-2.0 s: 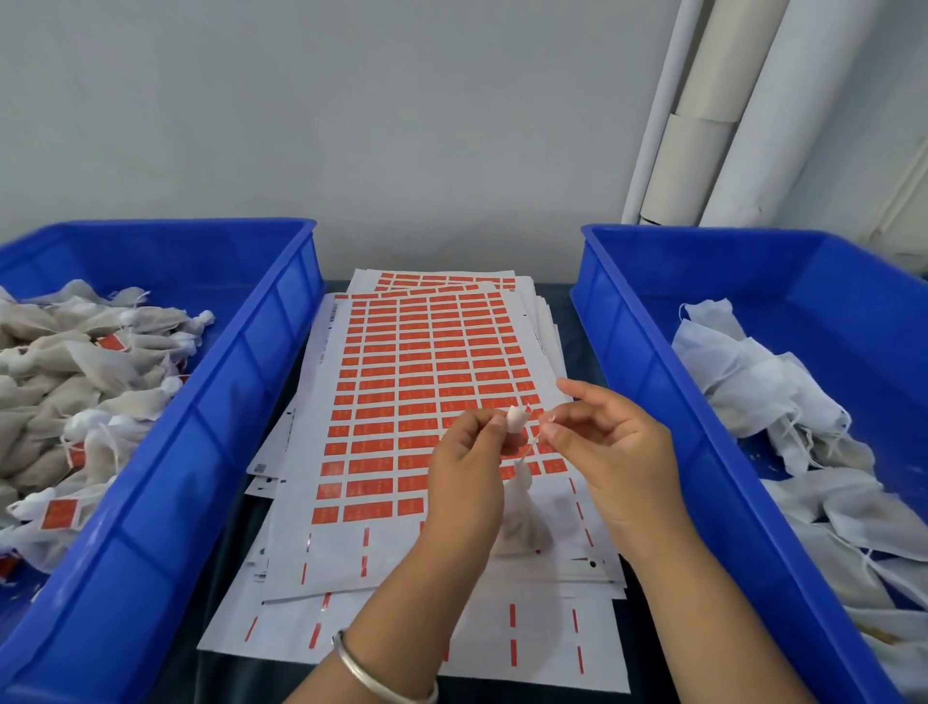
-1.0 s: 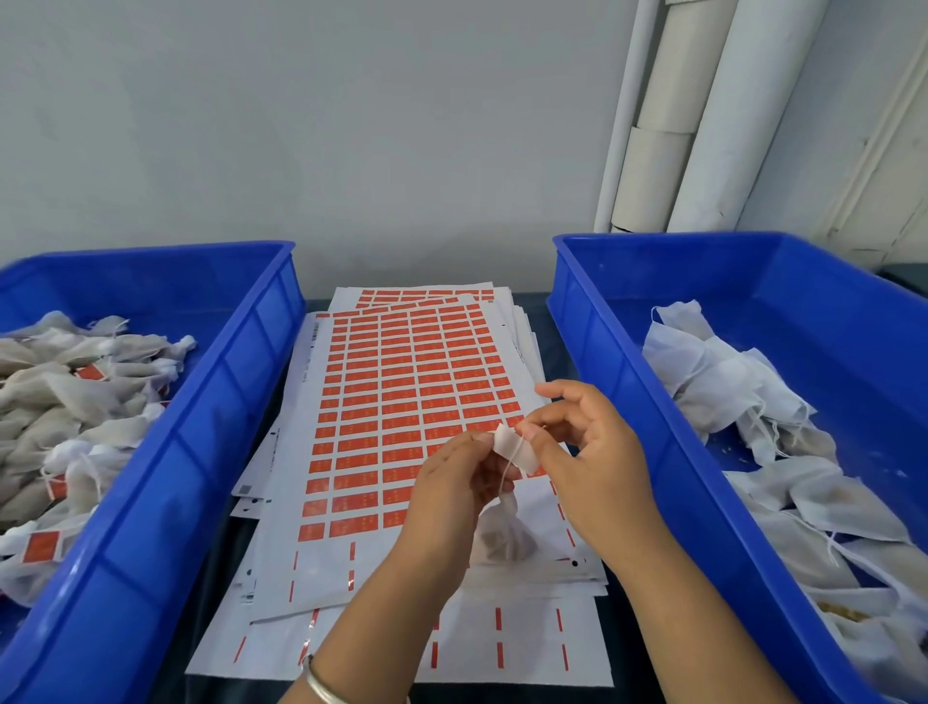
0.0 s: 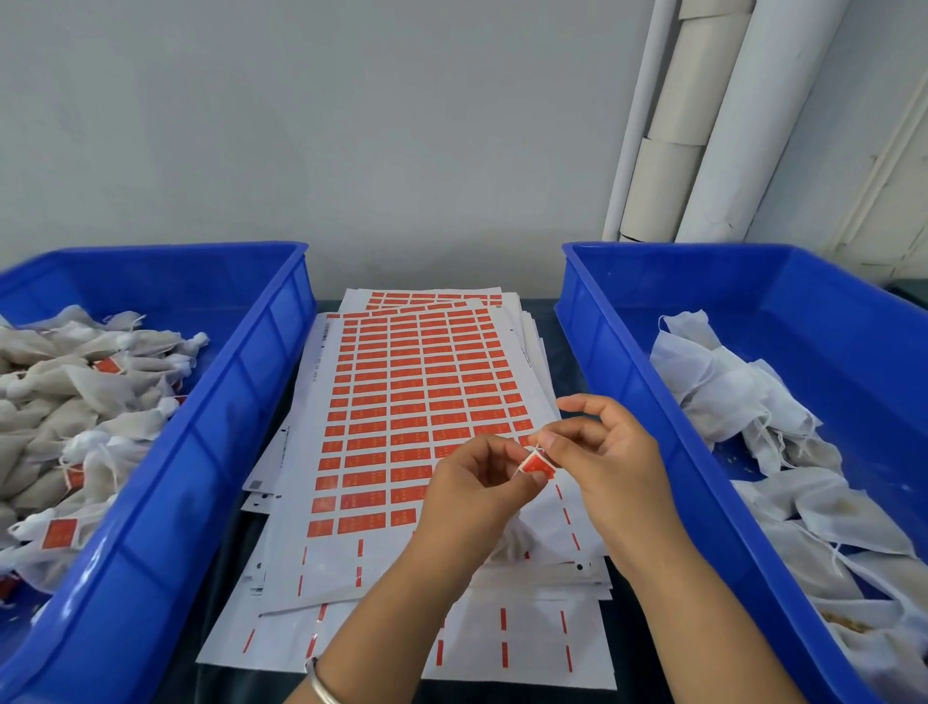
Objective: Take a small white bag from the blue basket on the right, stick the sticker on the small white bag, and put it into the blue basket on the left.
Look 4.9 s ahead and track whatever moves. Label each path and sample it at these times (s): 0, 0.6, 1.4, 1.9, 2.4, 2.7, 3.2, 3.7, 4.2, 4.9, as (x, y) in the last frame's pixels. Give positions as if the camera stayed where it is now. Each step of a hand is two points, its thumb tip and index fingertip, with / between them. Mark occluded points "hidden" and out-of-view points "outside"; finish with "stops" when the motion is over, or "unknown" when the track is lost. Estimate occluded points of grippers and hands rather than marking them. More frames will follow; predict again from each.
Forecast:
small white drawstring bag: (512, 540) (502, 534) (470, 537) (308, 481) (77, 422) (169, 414) (165, 423) stops
red and white sticker: (538, 464) (521, 457) (493, 455) (319, 362) (94, 282) (161, 351) (207, 389) stops
small white drawstring bag: (680, 363) (680, 363) (680, 363) (680, 363) (680, 363) (680, 363) (680, 363) (680, 363) (678, 356) (445, 446)
left hand: (548, 467)/(538, 458) (531, 460)/(524, 453) (482, 441)/(486, 447) (301, 352)/(297, 369) (75, 270)/(73, 287) (133, 343)/(138, 372) (435, 411)/(439, 409) (556, 519)/(541, 469) (558, 518)/(540, 470) (427, 437)/(450, 445)
right hand: (536, 427)/(553, 406) (519, 455)/(539, 416) (485, 459)/(499, 405) (346, 407)/(374, 354) (357, 476)/(355, 447) (368, 501)/(360, 473) (422, 442)/(419, 449) (738, 336)/(720, 347) (706, 339)/(710, 352) (438, 413)/(442, 426)

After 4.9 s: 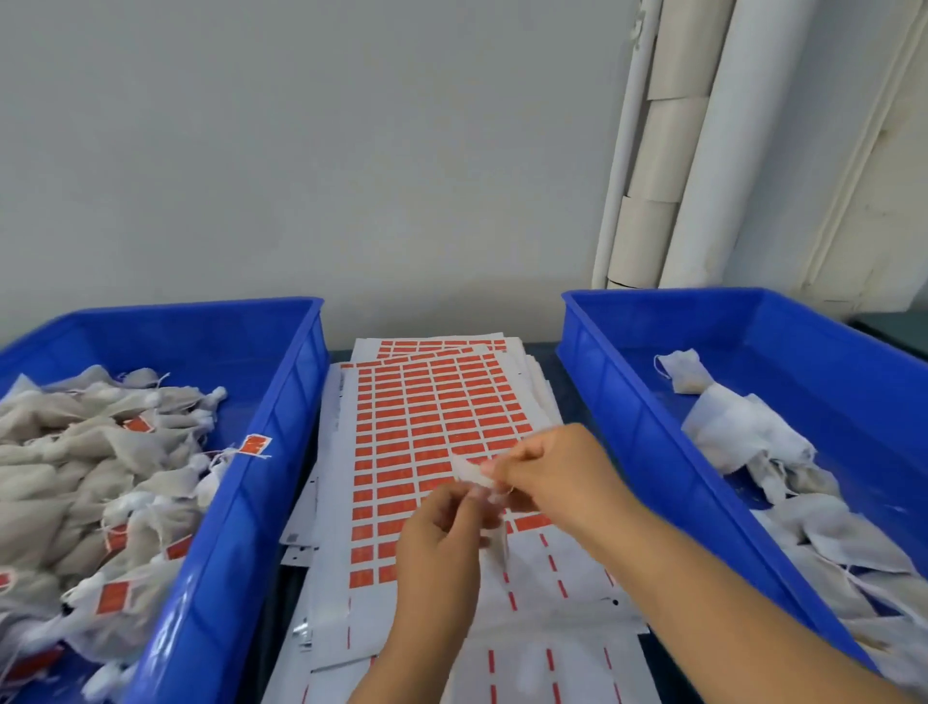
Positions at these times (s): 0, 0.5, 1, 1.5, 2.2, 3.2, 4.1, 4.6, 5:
small white drawstring bag: (483, 491) (465, 541) (474, 587) (467, 575) (480, 565) (520, 511) stops
left hand: (469, 483)/(492, 489) (484, 542)/(503, 561) (468, 552)/(474, 569) (443, 579)/(448, 601) (464, 547)/(463, 557) (490, 530)/(492, 540) (491, 479)/(503, 487) (494, 485)/(503, 492) (497, 490)/(505, 495)
right hand: (480, 460)/(486, 472) (458, 572)/(469, 504) (464, 572)/(446, 544) (432, 593)/(433, 577) (463, 530)/(471, 533) (498, 486)/(490, 492) (494, 513)/(504, 507) (497, 507)/(502, 496) (498, 502)/(503, 490)

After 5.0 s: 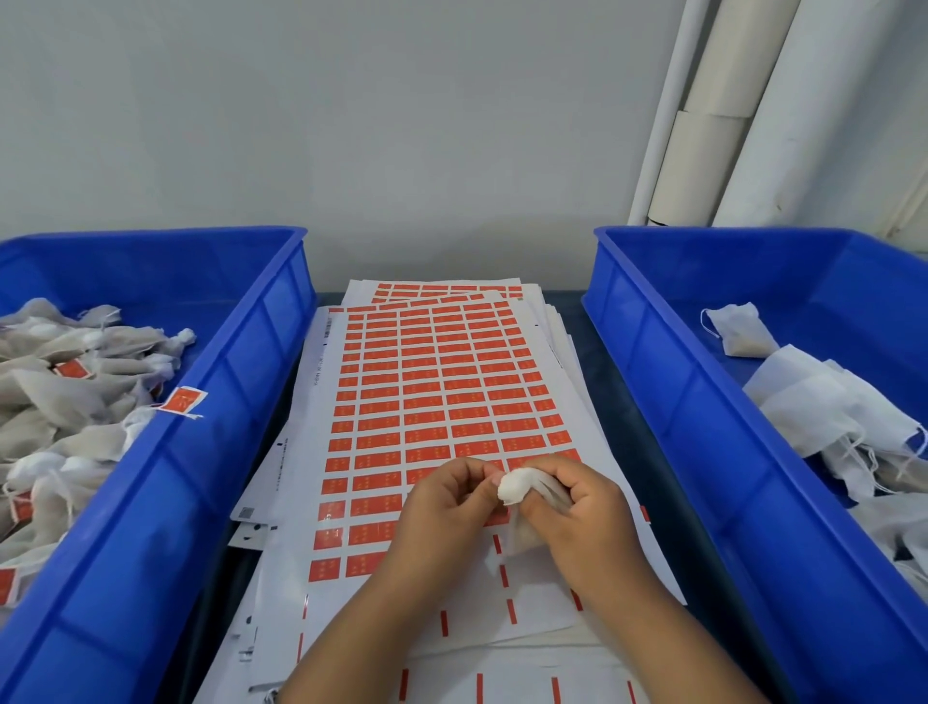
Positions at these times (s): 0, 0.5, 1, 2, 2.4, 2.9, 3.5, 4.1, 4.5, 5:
small white drawstring bag: (531, 502) (535, 503) (535, 508) (539, 522) (538, 511) (534, 517) (533, 535) (515, 574) (508, 603) (464, 587)
left hand: (500, 468)/(510, 476) (514, 479)/(523, 485) (524, 485)/(531, 490) (512, 478)/(512, 475) (513, 483)/(531, 461) (516, 480)/(512, 492) (453, 442)/(457, 446) (492, 459)/(501, 469) (429, 507)/(410, 453) (434, 575)/(398, 494)
right hand: (501, 484)/(507, 471) (510, 475)/(518, 466) (513, 479)/(514, 466) (506, 484)/(492, 463) (514, 470)/(502, 461) (507, 480)/(499, 467) (495, 518)/(487, 478) (510, 498)/(488, 500) (489, 536)/(463, 520) (437, 510)/(417, 503)

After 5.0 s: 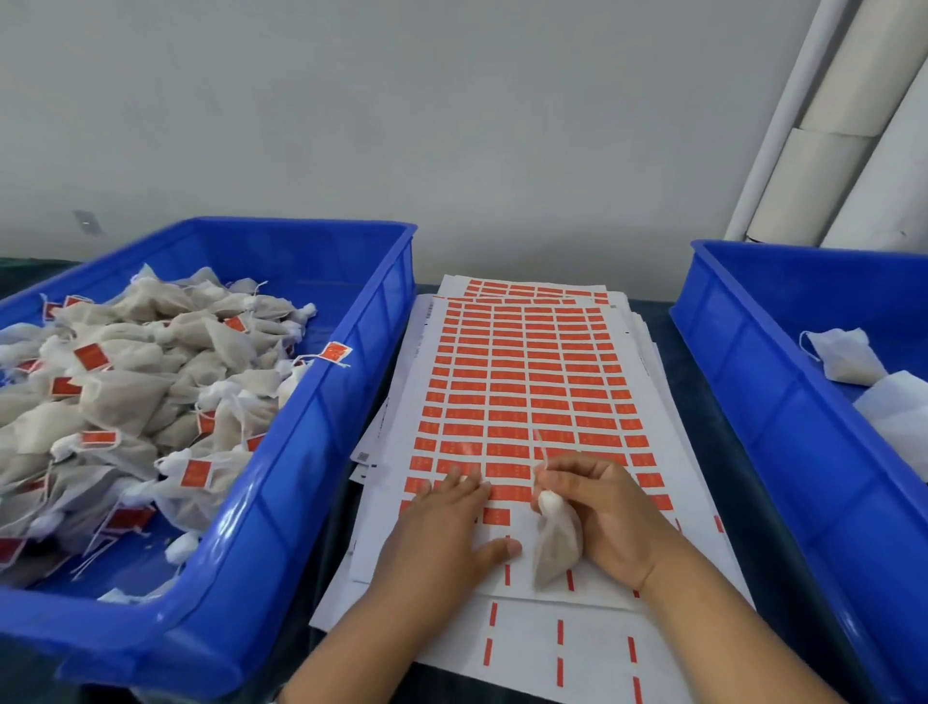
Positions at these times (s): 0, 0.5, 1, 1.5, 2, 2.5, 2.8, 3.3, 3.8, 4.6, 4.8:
small white drawstring bag: (555, 540) (557, 542) (560, 546) (559, 539) (560, 521) (572, 514) (567, 516) stops
red and white sticker: (492, 515) (504, 518) (506, 520) (480, 501) (476, 439) (577, 425) (585, 436) (586, 442) (603, 451) (588, 440) (585, 443)
left hand: (521, 533)/(489, 461) (516, 517)/(507, 479) (521, 525)/(511, 484) (480, 485)/(486, 500) (452, 418)/(467, 423) (548, 406)/(572, 420) (553, 412)/(584, 429) (554, 414)/(576, 425) (594, 437)/(602, 443) (582, 435)/(583, 423) (577, 433)/(582, 433)
right hand: (536, 471)/(517, 463) (545, 475)/(530, 473) (538, 474)/(529, 473) (569, 459)/(557, 455) (588, 441)/(566, 435) (610, 423)/(600, 428) (597, 423)/(601, 420) (600, 424)/(603, 424) (602, 422)/(598, 420) (576, 445)/(586, 407) (570, 446)/(583, 406)

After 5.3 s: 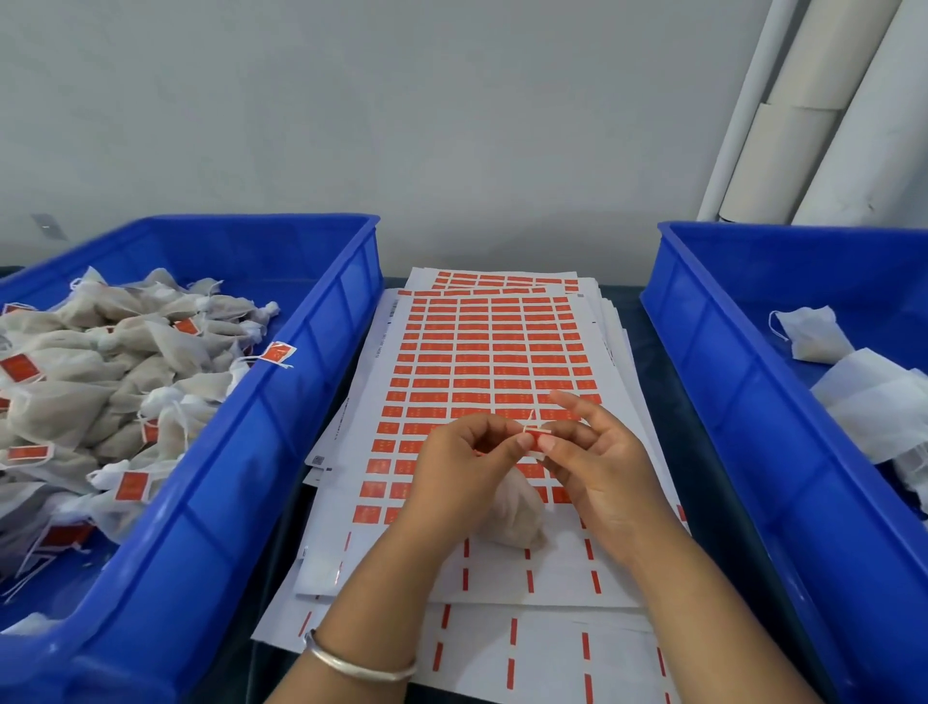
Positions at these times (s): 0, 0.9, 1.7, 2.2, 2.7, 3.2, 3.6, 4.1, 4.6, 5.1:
small white drawstring bag: (513, 512) (132, 325) (205, 388) stops
red and white sticker: (535, 437) (179, 229) (208, 380) stops
small white drawstring bag: (871, 402) (871, 402) (871, 402) (871, 402) (878, 401) (809, 308) (540, 434) (522, 461) (518, 482) (540, 517)
left hand: (535, 430)/(535, 431) (136, 229)/(131, 235) (543, 420)/(550, 407) (603, 505)/(591, 455) (605, 506)/(591, 457) (610, 479)/(594, 442) (567, 397)/(550, 379) (511, 423)/(522, 398) (558, 422)/(559, 427) (573, 450)/(584, 463)
right hand: (532, 430)/(542, 392) (540, 433)/(523, 421) (609, 337)/(591, 327) outside/(919, 409) (899, 406)/(901, 427) (862, 195)/(864, 211) (550, 362)/(547, 354) (563, 412)/(551, 422) (588, 403)/(573, 409) (589, 402)/(570, 411)

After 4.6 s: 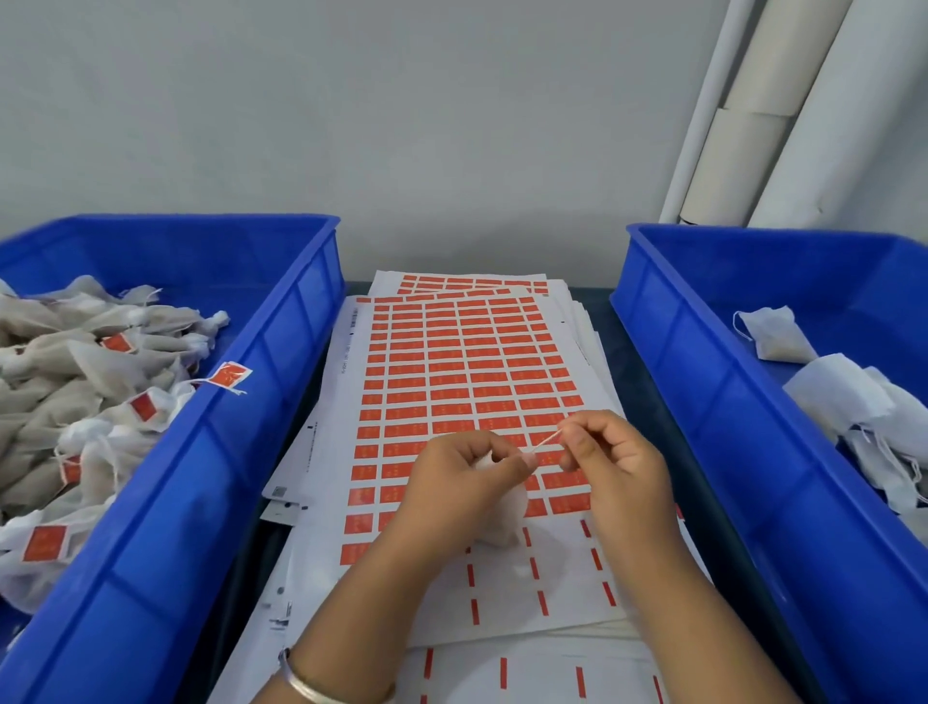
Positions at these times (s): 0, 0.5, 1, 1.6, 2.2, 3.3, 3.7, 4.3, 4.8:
small white drawstring bag: (500, 504) (524, 541) (512, 470) (588, 460) (552, 499) (547, 484) (547, 478) (542, 490) (556, 487)
left hand: (541, 440)/(544, 446) (560, 471)/(573, 486) (501, 418)/(515, 420) (475, 400)/(481, 414) (546, 447)/(552, 455) (515, 445)/(527, 472) (522, 442)/(521, 448) (521, 440)/(527, 453) (538, 454)/(545, 434)
right hand: (573, 419)/(557, 425) (573, 417)/(553, 426) (481, 495)/(495, 444) (573, 421)/(544, 424) (516, 463)/(509, 473) (514, 456)/(520, 454) (531, 436)/(525, 440) (524, 448)/(500, 431) (533, 444)/(506, 434)

